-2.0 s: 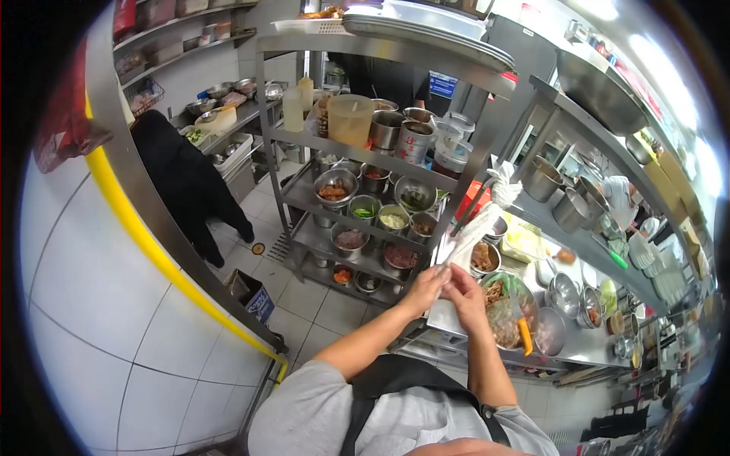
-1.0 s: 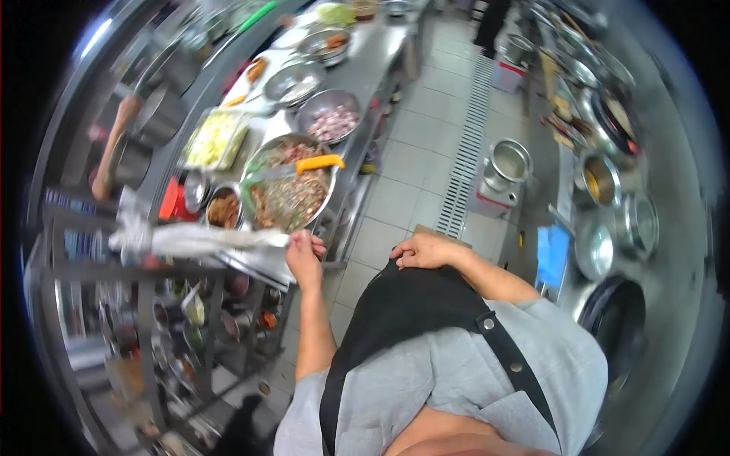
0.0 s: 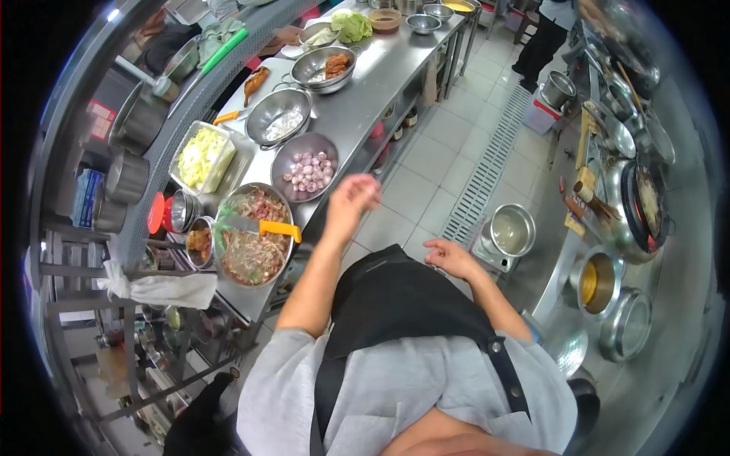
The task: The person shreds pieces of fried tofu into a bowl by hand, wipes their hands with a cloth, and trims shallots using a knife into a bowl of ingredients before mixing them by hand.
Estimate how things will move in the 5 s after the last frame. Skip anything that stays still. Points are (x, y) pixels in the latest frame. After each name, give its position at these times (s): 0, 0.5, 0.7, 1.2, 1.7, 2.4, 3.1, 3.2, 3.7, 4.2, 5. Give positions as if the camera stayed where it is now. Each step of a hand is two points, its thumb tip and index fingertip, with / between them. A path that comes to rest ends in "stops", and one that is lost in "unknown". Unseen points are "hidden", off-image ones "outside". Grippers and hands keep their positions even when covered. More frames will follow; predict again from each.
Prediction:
knife with orange handle: (260, 227) (260, 227) (260, 227) (260, 227) (260, 227) (260, 227) (260, 227) (255, 226) (269, 214) (263, 226) (238, 230)
strip of fried tofu: hidden (292, 71) (352, 82) (506, 145) (647, 205) hidden hidden hidden hidden hidden hidden
left hand: (366, 184)/(366, 175) (296, 65)/(296, 65) (343, 64)/(343, 65) (496, 142)/(501, 135) (493, 156)/(493, 150) (444, 159)/(438, 160) (260, 267)/(255, 258) (250, 269)/(242, 262) (259, 258)/(250, 246) (231, 251)/(229, 243) (210, 256)/(210, 245)
right hand: (425, 255)/(422, 242) (455, 209)/(454, 202) (457, 169)/(461, 159) (519, 149)/(520, 150) (650, 208)/(652, 215) (484, 157)/(485, 151) (272, 226)/(262, 213) (264, 233)/(253, 218) (270, 234)/(261, 217) (256, 246)/(257, 233) (223, 250)/(219, 233)

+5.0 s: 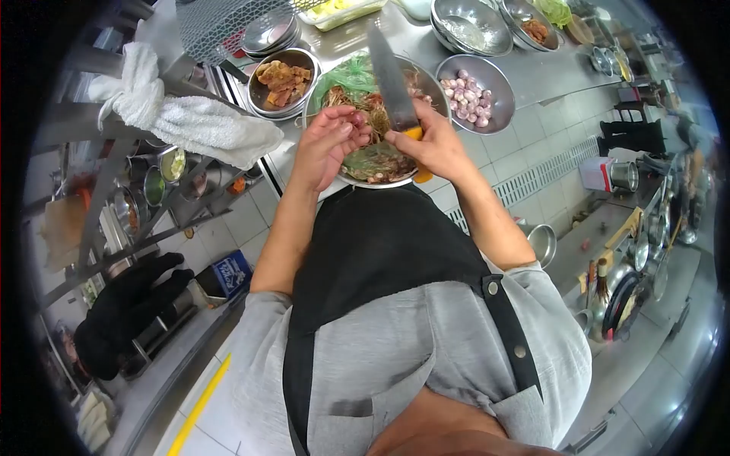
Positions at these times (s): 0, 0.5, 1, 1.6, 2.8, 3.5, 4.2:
knife with orange handle: (401, 114) (403, 111) (399, 114) (391, 117) (389, 127) (422, 112) (406, 106)
shallot: (357, 119) (381, 118) (381, 126) (375, 129) (377, 150) (381, 125) (381, 117)
left hand: (345, 122)/(349, 106) (361, 114)/(374, 100) (365, 122)/(375, 110) (362, 127)/(369, 115) (372, 141)/(379, 122) (370, 122)/(368, 106) (365, 117)/(370, 103)
right hand: (388, 131)/(388, 103) (383, 125)/(386, 108) (381, 128)/(384, 117) (375, 132)/(375, 123) (391, 143)/(402, 132) (434, 128)/(439, 101) (401, 129)/(399, 104)

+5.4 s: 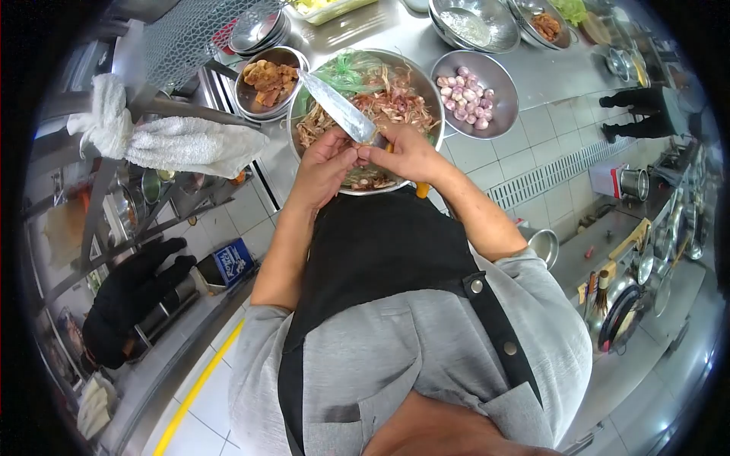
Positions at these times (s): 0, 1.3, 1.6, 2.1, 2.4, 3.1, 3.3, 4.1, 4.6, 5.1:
knife with orange handle: (360, 129) (366, 122) (360, 130) (374, 115) (364, 117) (367, 118) (363, 122) (388, 116) (365, 121) (368, 118)
shallot: (355, 148) (346, 140) (344, 143) (342, 132) (347, 136) (350, 136) (350, 141) (343, 134) (350, 139) (351, 139)
left hand: (352, 145)/(354, 128) (344, 150)/(338, 125) (345, 151)/(337, 130) (339, 140)/(334, 117) (342, 145)/(337, 121) (349, 146)/(340, 124) (350, 149)/(340, 128) (347, 143)/(335, 124) (349, 148)/(344, 123) (351, 150)/(347, 125)
right hand: (358, 153)/(361, 137) (355, 142)/(360, 129) (355, 147)/(361, 135) (366, 141)/(367, 117) (356, 138)/(356, 128) (358, 139)/(362, 125) (359, 140)/(367, 133) (378, 135)/(387, 130) (361, 143)/(363, 125) (357, 139)/(367, 129)

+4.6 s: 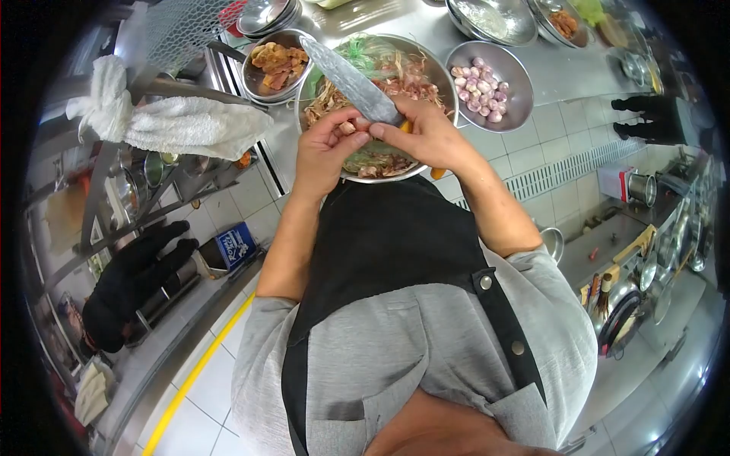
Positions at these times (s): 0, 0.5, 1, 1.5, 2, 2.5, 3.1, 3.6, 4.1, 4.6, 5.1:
knife with orange handle: (376, 107) (379, 104) (387, 104) (384, 105) (377, 108) (395, 104) (379, 102) (399, 112) stops
left hand: (360, 134)/(356, 108) (361, 136)/(358, 110) (367, 133)/(349, 112) (363, 133)/(353, 106) (368, 135)/(356, 117) (360, 133)/(351, 112) (355, 114)/(355, 118) (348, 120)/(336, 100) (296, 210)/(289, 202) (287, 262)/(288, 253) (309, 319)/(313, 293)
right hand: (372, 129)/(375, 111) (369, 125)/(378, 115) (379, 123)/(387, 115) (378, 127)/(384, 108) (373, 125)/(384, 122) (387, 124)/(394, 97) (386, 114)/(379, 78) (465, 80)/(473, 68) (459, 248)/(460, 241) (427, 302)/(429, 299) (336, 343)/(334, 331)

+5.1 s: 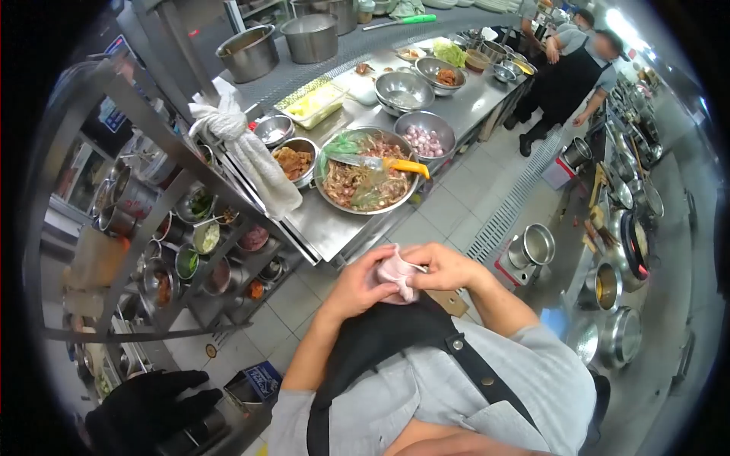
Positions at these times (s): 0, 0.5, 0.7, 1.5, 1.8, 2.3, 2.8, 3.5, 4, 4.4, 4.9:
pink cloth: (396, 275) (387, 263) (375, 273) outside (473, 428) (462, 388) (433, 351) (503, 366) (520, 396) (423, 263) (421, 222)
left hand: (382, 277)/(378, 253) (334, 264)/(329, 246) (364, 267)/(360, 253) outside outside outside outside/(523, 443) (444, 427)/(553, 374) (526, 420)/(612, 353) (331, 241)/(357, 226) (367, 235)/(347, 216)
right hand: (413, 278)/(407, 272) (431, 253)/(433, 240) (402, 283)/(394, 224) (623, 412)/outside (626, 419)/outside (616, 398)/outside (584, 383)/(514, 454) (556, 413)/outside (517, 379)/(492, 388) (512, 256)/(454, 232) (468, 219)/(465, 199)

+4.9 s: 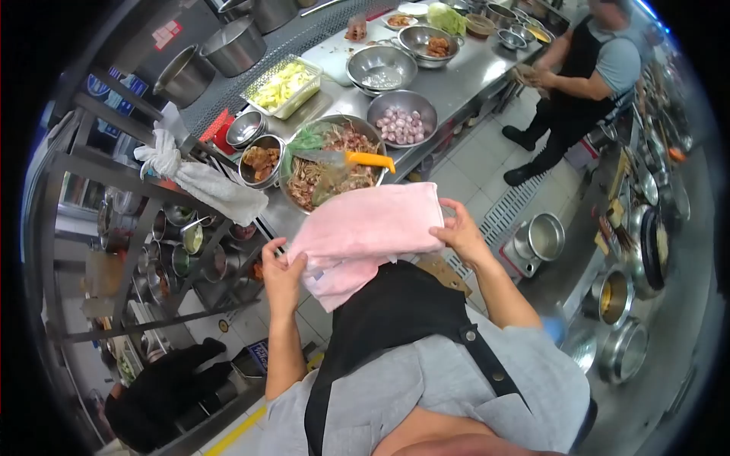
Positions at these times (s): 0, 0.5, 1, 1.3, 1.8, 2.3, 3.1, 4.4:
pink cloth: (365, 236) (402, 237) (418, 244) (391, 252) (383, 284) (360, 264) hidden hidden
left hand: (303, 254)/(286, 232) (341, 237)/(340, 231) (398, 222)/(400, 194) (386, 233)/(386, 217) (348, 260)/(356, 246) (339, 250)/(355, 230) unknown
right hand: (426, 230)/(429, 203) (456, 227)/(454, 220) (426, 236)/(420, 216) (379, 264)/(389, 229) (394, 284)/(397, 269) (363, 258)/(371, 220) unknown

